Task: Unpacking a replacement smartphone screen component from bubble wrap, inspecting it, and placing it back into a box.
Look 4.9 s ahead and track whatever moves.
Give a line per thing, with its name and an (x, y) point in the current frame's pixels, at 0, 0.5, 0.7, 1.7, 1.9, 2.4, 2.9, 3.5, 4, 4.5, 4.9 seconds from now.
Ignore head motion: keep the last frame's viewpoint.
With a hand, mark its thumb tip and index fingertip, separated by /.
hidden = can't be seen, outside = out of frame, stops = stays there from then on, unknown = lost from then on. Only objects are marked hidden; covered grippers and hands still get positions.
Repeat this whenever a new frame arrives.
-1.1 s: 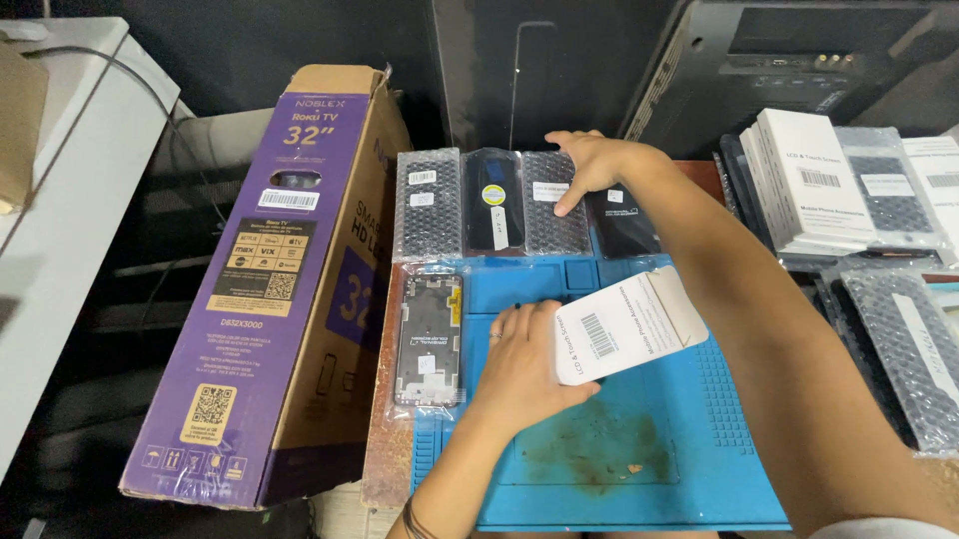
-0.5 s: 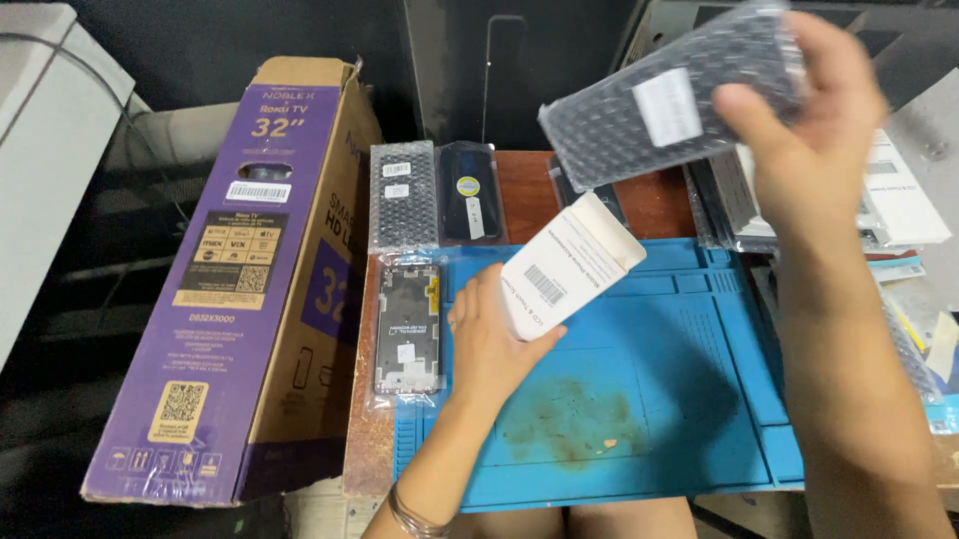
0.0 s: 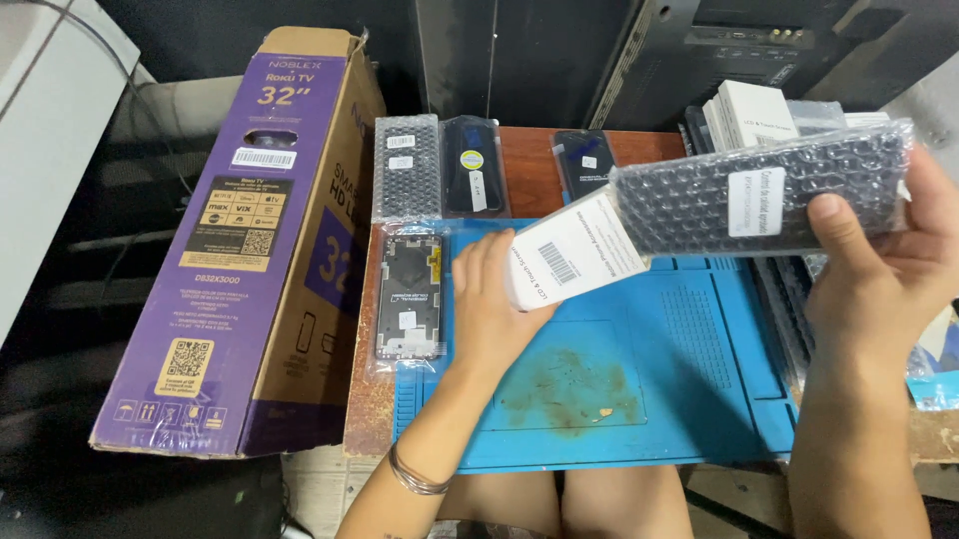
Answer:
white LCD screen box: (574, 252) (579, 275) (582, 274) (591, 288) (585, 282) (577, 278) (584, 277) (586, 279) (584, 287) (574, 272) (564, 261)
bubble-wrapped phone screen: (761, 192) (750, 224) (751, 235) (744, 243) (692, 250) (670, 244) (675, 246) (684, 244) (685, 255) (643, 247) hidden
left hand: (560, 292)/(510, 234) (566, 311)/(524, 245) (572, 312)/(528, 247) (591, 334)/(544, 261) (589, 330)/(541, 260) (583, 315)/(522, 253) (580, 314)/(530, 255) (570, 300)/(528, 261) (562, 302)/(536, 265) (564, 299)/(519, 247) (563, 292)/(501, 244)
right hand: (823, 195)/(899, 139) (799, 210)/(848, 149) (805, 226)/(883, 183) (819, 220)/(865, 202) (748, 230)/(787, 209) (683, 247)/(735, 207) (706, 249)/(733, 222) (653, 254)/(740, 227) (651, 255)/(693, 243) (609, 270)/(662, 233) (575, 286)/(608, 240)

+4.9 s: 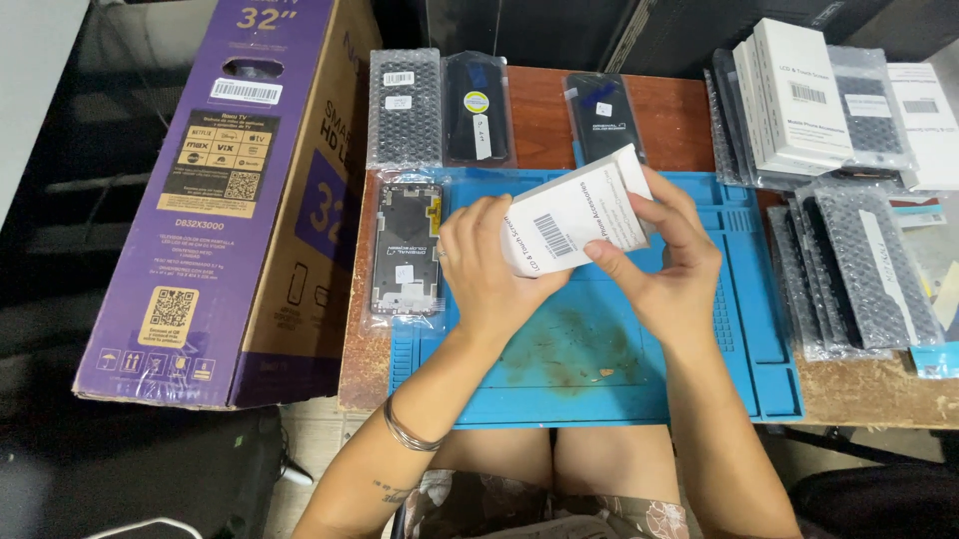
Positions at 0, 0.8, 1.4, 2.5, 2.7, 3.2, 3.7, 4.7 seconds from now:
white LCD screen box: (575, 219) (588, 221) (594, 233) (576, 224) (585, 219) (599, 212) (599, 210) (569, 175)
left hand: (571, 253)/(507, 197) (575, 254)/(522, 199) (578, 266)/(536, 203) (553, 242)/(509, 180) (553, 252)/(532, 193) (550, 266)/(542, 197) (552, 260)/(545, 191) (554, 239)/(527, 195)
right hand: (585, 247)/(626, 197) (643, 212)/(661, 190) (651, 195)/(667, 224) (549, 324)/(552, 306) (557, 319)/(557, 307) (568, 311)/(569, 299) (569, 307)/(574, 293) (569, 240)/(593, 196)

